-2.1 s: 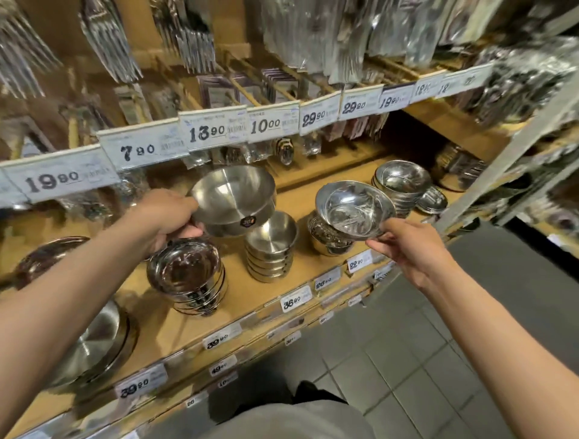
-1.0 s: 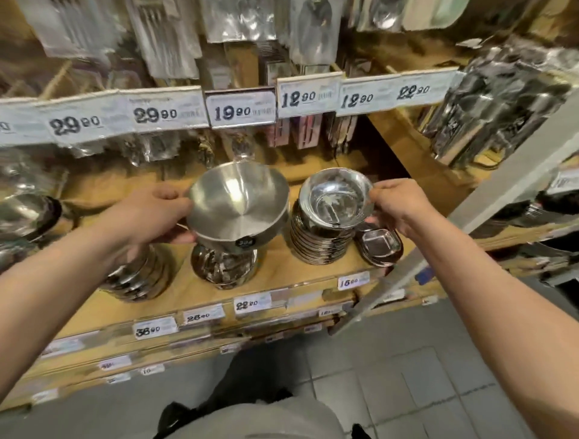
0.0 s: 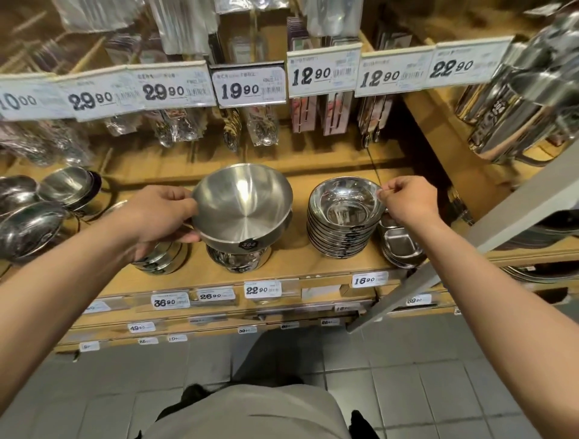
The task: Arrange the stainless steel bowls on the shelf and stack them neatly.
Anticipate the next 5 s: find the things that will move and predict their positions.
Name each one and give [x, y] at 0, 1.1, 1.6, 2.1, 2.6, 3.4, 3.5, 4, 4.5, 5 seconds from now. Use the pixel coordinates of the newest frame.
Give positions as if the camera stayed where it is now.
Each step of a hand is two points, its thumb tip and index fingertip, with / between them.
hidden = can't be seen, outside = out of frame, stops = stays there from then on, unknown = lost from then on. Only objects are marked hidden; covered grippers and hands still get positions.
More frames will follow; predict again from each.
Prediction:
large brushed steel bowl: [242, 207] [220, 224] [217, 226] [135, 235] outside outside outside outside outside outside
shiny wide-rimmed steel bowl: [346, 205] [344, 204] [342, 206] [319, 212] hidden hidden hidden hidden hidden hidden
left hand: [198, 211]/[209, 207] [170, 231]/[184, 230] [167, 231]/[180, 229] [79, 246]/[98, 236] outside outside outside outside outside outside
right hand: [379, 189]/[378, 195] [391, 197]/[384, 205] [384, 191]/[387, 197] [250, 212]/[250, 208] outside outside outside outside outside outside/[7, 243]

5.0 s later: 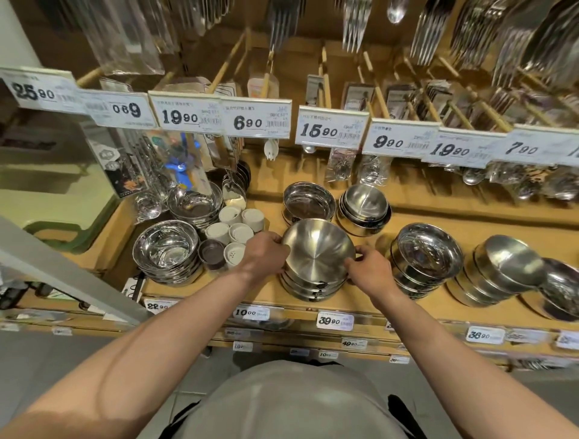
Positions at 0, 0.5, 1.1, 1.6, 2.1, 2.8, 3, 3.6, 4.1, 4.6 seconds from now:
shiny steel bowl: [309, 201] [309, 201] [309, 201] [309, 201] [309, 201] [283, 184] [274, 187] [259, 197] [264, 197] [282, 211]
shiny wide-rimmed steel bowl: hidden hidden hidden hidden hidden [317, 209] [317, 209] [311, 205] [326, 188] [380, 199]
left hand: [282, 249]/[288, 248] [285, 246]/[287, 245] [282, 247]/[286, 261] [282, 203]/[283, 204] [292, 198]/[282, 208] [257, 188]/[256, 194] [249, 199]/[252, 197] [234, 210]/[227, 207] [242, 217]/[242, 217] [251, 236]/[258, 227]
right hand: [345, 258]/[349, 251] [344, 260]/[345, 257] [343, 266]/[345, 260] [355, 223]/[352, 223] [358, 211]/[354, 209] [342, 209]/[341, 213] [335, 219]/[335, 218] [323, 217]/[323, 217] [347, 197]/[345, 203] [416, 220]/[408, 228]

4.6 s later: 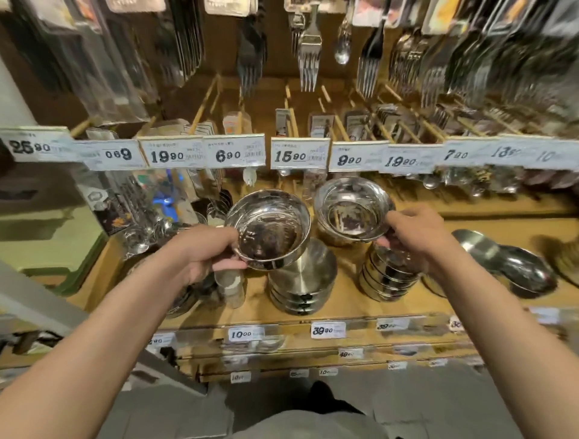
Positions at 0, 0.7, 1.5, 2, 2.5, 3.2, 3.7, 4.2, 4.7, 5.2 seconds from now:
shiny steel bowl: [268, 229] [363, 244] outside [564, 267] [530, 263] [538, 264] [537, 262] [538, 262] [528, 260] [531, 259]
shiny wide-rimmed steel bowl: [353, 209] [504, 259] outside outside outside outside outside outside outside outside
left hand: [241, 256]/[247, 247] [332, 267]/[340, 262] [555, 317]/[559, 321] [547, 278]/[545, 278] [518, 270]/[505, 270] [527, 275]/[517, 274] [529, 278]/[514, 276] [536, 277]/[519, 276] [521, 277]/[502, 276] [520, 275]/[507, 275]
right hand: [386, 224]/[381, 232] [534, 296]/[522, 295] outside outside outside outside outside outside outside outside

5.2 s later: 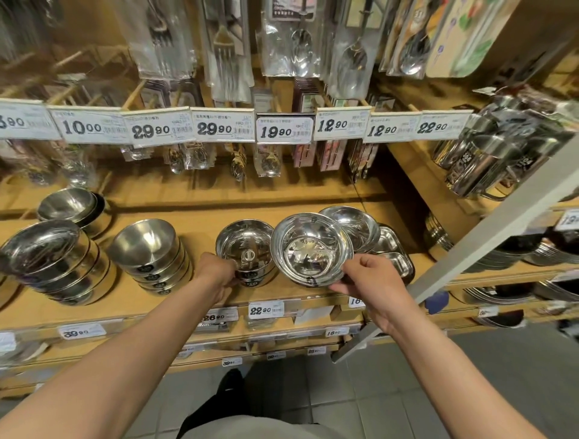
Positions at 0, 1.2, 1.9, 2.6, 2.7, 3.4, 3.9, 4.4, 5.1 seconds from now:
shiny wide-rimmed steel bowl: [311, 249] [6, 293] [77, 239] [293, 297] [311, 282] [342, 219] [336, 227] stops
left hand: [234, 266]/[229, 266] outside outside [125, 249]/[131, 249] [159, 248]/[165, 249] [320, 216]/[322, 218] [313, 221]/[315, 222] [317, 221]/[314, 226] [314, 228]/[319, 227]
right hand: [340, 268]/[332, 273] outside [38, 243]/[39, 244] [261, 323]/[257, 320] [294, 308]/[285, 307] [373, 219]/[382, 218] [366, 229]/[374, 230] [367, 232]/[376, 231] [368, 231]/[374, 225]

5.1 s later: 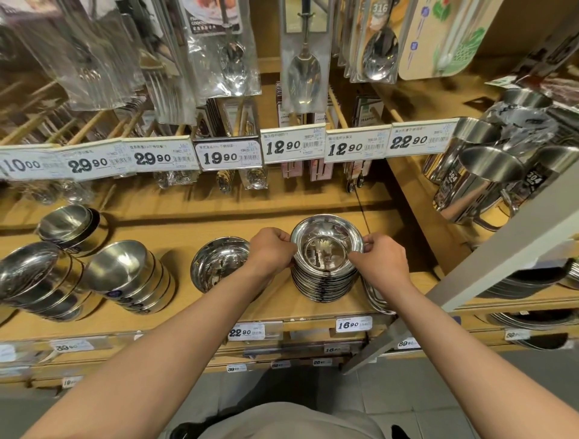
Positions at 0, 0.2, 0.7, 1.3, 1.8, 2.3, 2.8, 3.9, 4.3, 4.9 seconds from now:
shiny wide-rimmed steel bowl: [326, 245] [327, 245] [344, 240] stops
small brushed steel bowl: [67, 223] [67, 223] [67, 223] [67, 223] [67, 223] [67, 223] [89, 208] [72, 219] [133, 238] [264, 275]
shiny steel bowl with blue sticker: hidden hidden hidden hidden [40, 240] [40, 240] [70, 229] outside [6, 241] [141, 258]
left hand: [290, 249]/[295, 248] [291, 243]/[292, 245] [129, 237]/[135, 238] outside [12, 228]/[19, 236] [10, 229]/[18, 232] [43, 222]/[47, 228] outside outside [108, 259]/[104, 259]
right hand: [350, 253]/[359, 246] [353, 250]/[367, 239] [238, 235]/[235, 227] [48, 227]/[43, 223] [78, 225]/[77, 222] [85, 220]/[80, 222] [100, 207]/[99, 209] [95, 225]/[89, 230] [154, 248]/[155, 247] [292, 289]/[283, 294]

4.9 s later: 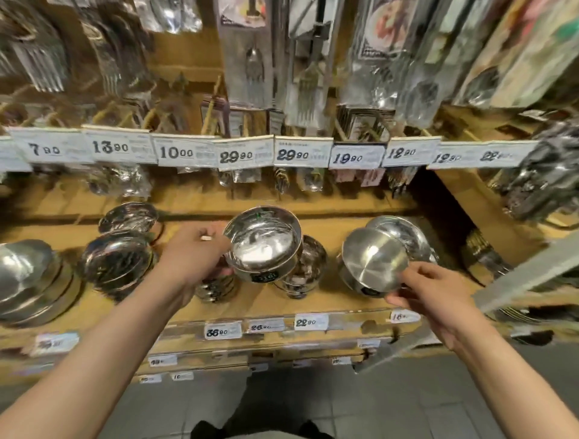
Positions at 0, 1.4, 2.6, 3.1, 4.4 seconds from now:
small brushed steel bowl: [374, 261] [207, 245] [217, 244] stops
shiny steel bowl with blue sticker: [262, 243] [83, 235] [92, 245] [107, 248] [110, 247]
left hand: [229, 244]/[228, 243] [49, 240]/[45, 238] [65, 243]/[65, 243] [76, 244]/[81, 242] [78, 231]/[89, 249]
right hand: [394, 274]/[393, 277] [227, 244]/[223, 246] [128, 252]/[113, 255] [128, 254]/[131, 268] [110, 251]/[142, 254]

